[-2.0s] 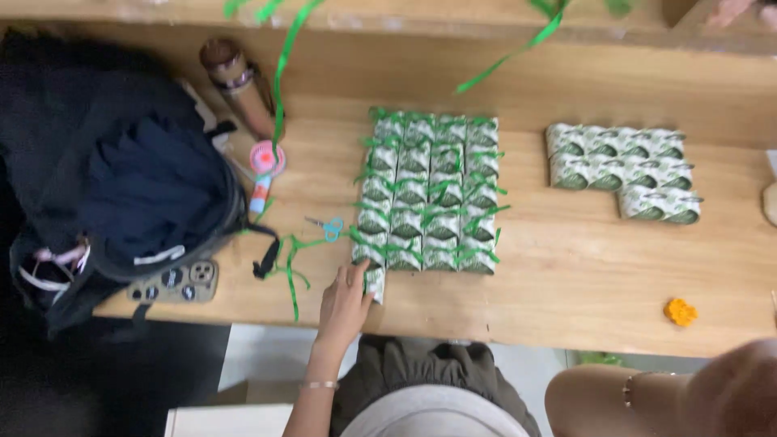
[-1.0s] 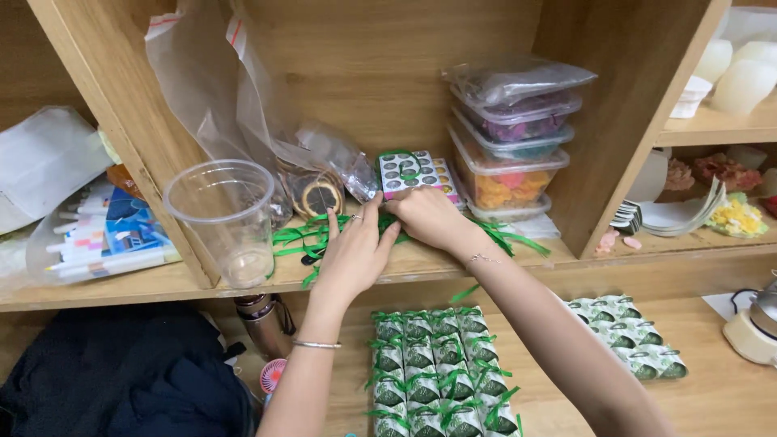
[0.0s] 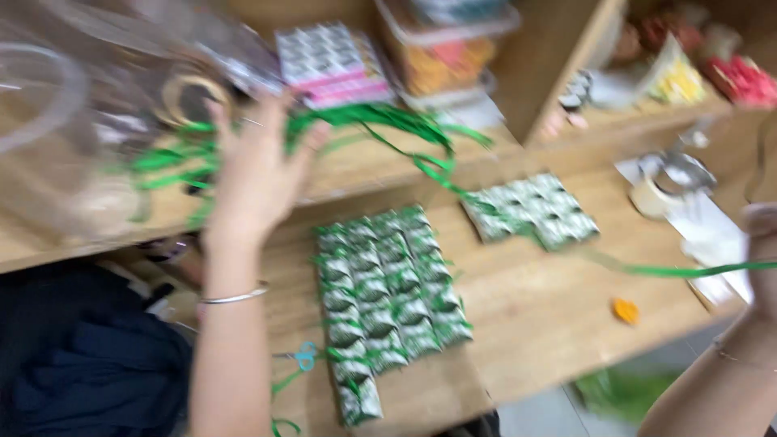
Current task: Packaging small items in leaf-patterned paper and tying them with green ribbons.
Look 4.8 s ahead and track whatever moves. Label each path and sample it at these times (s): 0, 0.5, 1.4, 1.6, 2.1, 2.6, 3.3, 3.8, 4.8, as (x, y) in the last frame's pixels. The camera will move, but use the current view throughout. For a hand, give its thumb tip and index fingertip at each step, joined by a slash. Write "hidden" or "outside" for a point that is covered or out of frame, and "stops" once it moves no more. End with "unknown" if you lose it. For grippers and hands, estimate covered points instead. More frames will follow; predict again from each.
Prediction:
leaf-patterned gift box: (492, 226) (492, 226) (483, 217) (504, 248) (505, 286) (507, 293) stops
green ribbon: (603, 262) (680, 359) (657, 282) (603, 239) (501, 248) (517, 256) (528, 264) (539, 255) (552, 242)
left hand: (323, 128)/(284, 90) (470, 306)/(475, 309) (486, 218)/(483, 215) (504, 240)/(498, 240) (515, 284)/(509, 278) (507, 281)/(502, 283) (467, 247)/(465, 250) (512, 240)/(496, 229) (559, 243)/(529, 218)

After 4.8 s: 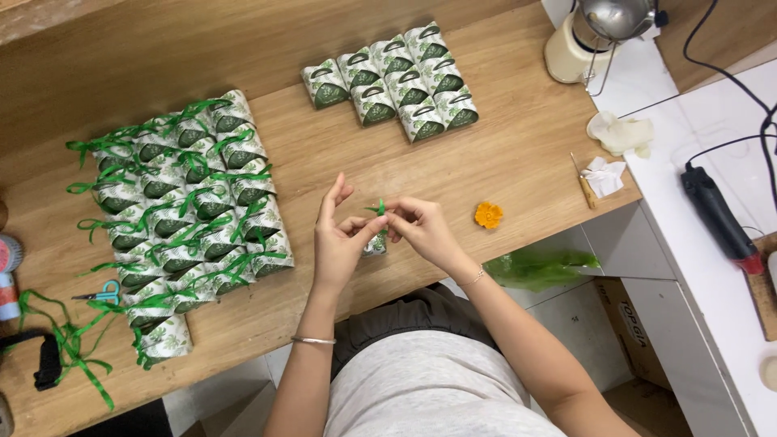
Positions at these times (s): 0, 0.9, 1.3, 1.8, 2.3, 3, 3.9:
leaf-patterned gift box: (375, 242) (375, 242) (364, 227) (363, 220) (367, 224) (361, 224) (362, 227)
green ribbon: (380, 210) (348, 217) (334, 220) (336, 230) (349, 219) (343, 219) (338, 212)
left hand: (378, 218)/(348, 179) (338, 226)/(335, 222) (324, 212)/(315, 196) (326, 230)/(324, 218) (289, 196)/(277, 193) (241, 225)/(238, 226) (333, 225)/(327, 228)
right hand: (386, 215)/(381, 209) (344, 231)/(343, 221) (339, 231)/(345, 208) (331, 240)/(336, 234) (440, 251)/(438, 256) (459, 214)/(464, 222) (367, 229)/(368, 222)

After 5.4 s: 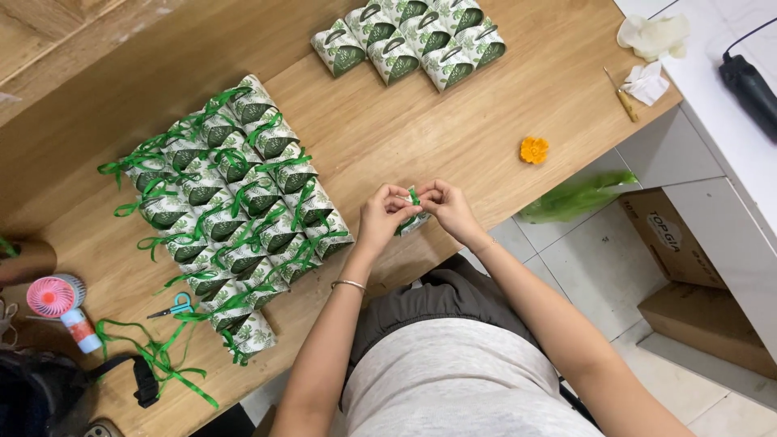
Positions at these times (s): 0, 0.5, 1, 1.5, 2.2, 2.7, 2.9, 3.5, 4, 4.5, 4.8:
leaf-patterned gift box: (413, 216) (410, 218) (411, 217) (412, 209) (415, 207) (409, 214) (404, 222) (392, 282) (294, 328) (284, 330) (284, 330)
green ribbon: (414, 198) (412, 215) (409, 215) (416, 208) (417, 207) (410, 214) (401, 219) (384, 270) (291, 326) (277, 338) (277, 338)
green ribbon: (171, 371) (171, 371) (171, 371) (171, 371) (171, 371) (171, 371) (171, 371) (171, 371) (171, 371) (192, 368) (173, 379)
left hand: (418, 207)/(407, 195) (414, 206)/(409, 205) (414, 202)/(407, 198) (409, 203)/(411, 211) (398, 199)/(394, 208) (398, 237)/(385, 222) (401, 282)/(390, 264) (381, 336)/(372, 337) (268, 393)/(262, 395) (235, 365)/(216, 372) (212, 370)/(208, 374)
right hand: (421, 201)/(417, 194) (418, 211)/(420, 198) (418, 203)/(417, 198) (428, 208)/(430, 207) (443, 205)/(447, 205) (440, 210)/(444, 200) (421, 232)/(423, 208) (395, 275)/(396, 265) (304, 325)/(298, 318) (304, 340)/(294, 332) (275, 353)/(267, 351)

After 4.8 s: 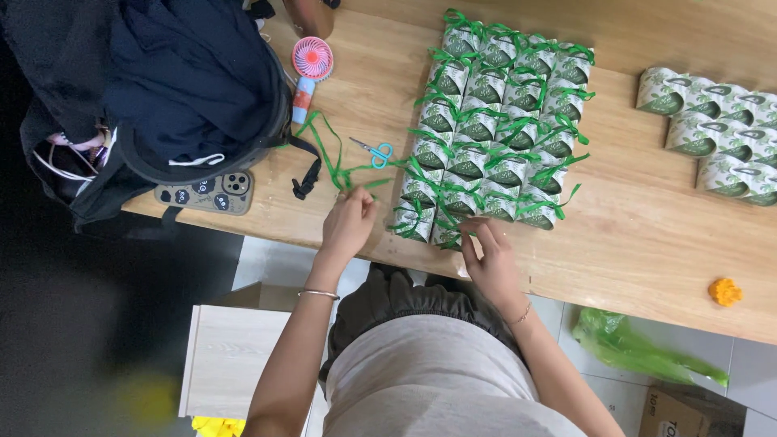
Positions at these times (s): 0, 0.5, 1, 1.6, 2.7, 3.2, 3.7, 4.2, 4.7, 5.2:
leaf-patterned gift box: (691, 134) (691, 134) (691, 134) (691, 134) (667, 212) (649, 231) (669, 233) (669, 233) (669, 233) (696, 218)
green ribbon: (346, 182) (371, 206) (504, 212) (637, 328) (758, 227) (656, 219) (659, 231) (706, 226) (694, 223) (722, 217)
left hand: (375, 203)/(366, 203) (436, 134)/(424, 135) (502, 196)/(492, 198) (565, 254)/(557, 243) (666, 214)/(657, 212) (644, 236)/(646, 226) (622, 206)/(619, 211) (676, 193)/(674, 200) (659, 209)/(648, 194) (672, 197)/(666, 196)
right hand: (464, 235)/(463, 228) (436, 151)/(431, 128) (511, 209)/(504, 210) (666, 303)/(656, 299) (736, 256)/(741, 263) (641, 243)/(632, 238) (682, 251)/(675, 247) (739, 242)/(727, 231) (736, 223)/(734, 215) outside

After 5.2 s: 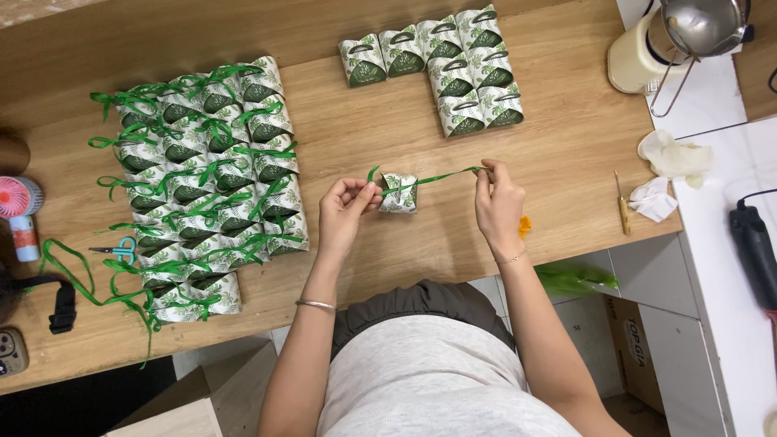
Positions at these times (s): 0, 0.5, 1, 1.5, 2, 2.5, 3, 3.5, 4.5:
leaf-patterned gift box: (398, 194) (405, 202) (400, 209) (400, 209) (400, 200) (398, 198) (401, 198) (412, 201) (416, 209)
green ribbon: (422, 181) (402, 180) (413, 180) (400, 192) (399, 188) (400, 188) (401, 193) (411, 194) (415, 207)
left hand: (369, 186)/(369, 184) (391, 179)/(391, 175) (406, 186)/(407, 171) (395, 182)/(395, 183) (393, 184)/(391, 187) (386, 185)/(388, 189) (328, 190)/(322, 197) (375, 202)/(357, 175) (398, 202)/(392, 213)
right hand: (481, 169)/(482, 165) (427, 167)/(428, 170) (418, 184)/(424, 168) (411, 191)/(405, 179) (419, 179)/(421, 171) (423, 187)/(424, 190) (472, 190)/(480, 195) (450, 201)/(451, 177) (426, 213)/(434, 209)

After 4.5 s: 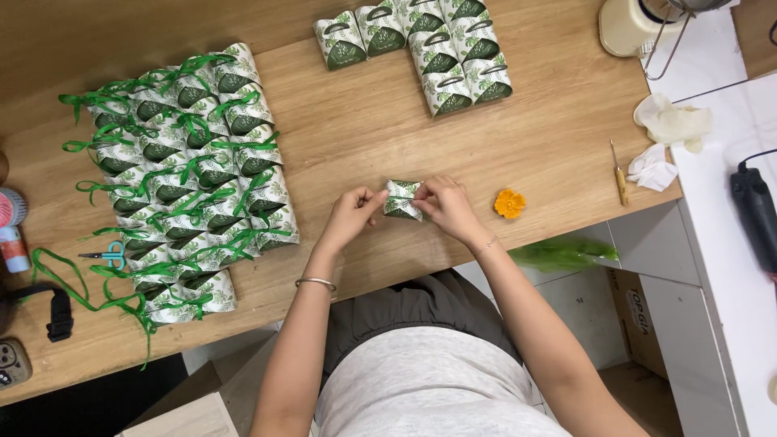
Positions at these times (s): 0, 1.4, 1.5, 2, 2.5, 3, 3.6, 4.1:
green ribbon: (403, 198) (410, 182) (408, 182) (406, 192) (394, 209) (401, 197) (415, 188) (405, 201)
left hand: (385, 194)/(380, 206) (402, 190)/(406, 183) (403, 191)/(403, 184) (403, 198)/(402, 188) (401, 194)/(395, 192) (398, 190)/(400, 195) (400, 195)/(401, 196) (385, 199)/(384, 201)
right hand: (414, 204)/(422, 200) (421, 187)/(415, 181) (419, 186)/(415, 179) (410, 198)/(410, 191) (408, 195)/(406, 189) (417, 191)/(423, 188) (417, 194)/(421, 191) (433, 196)/(439, 194)

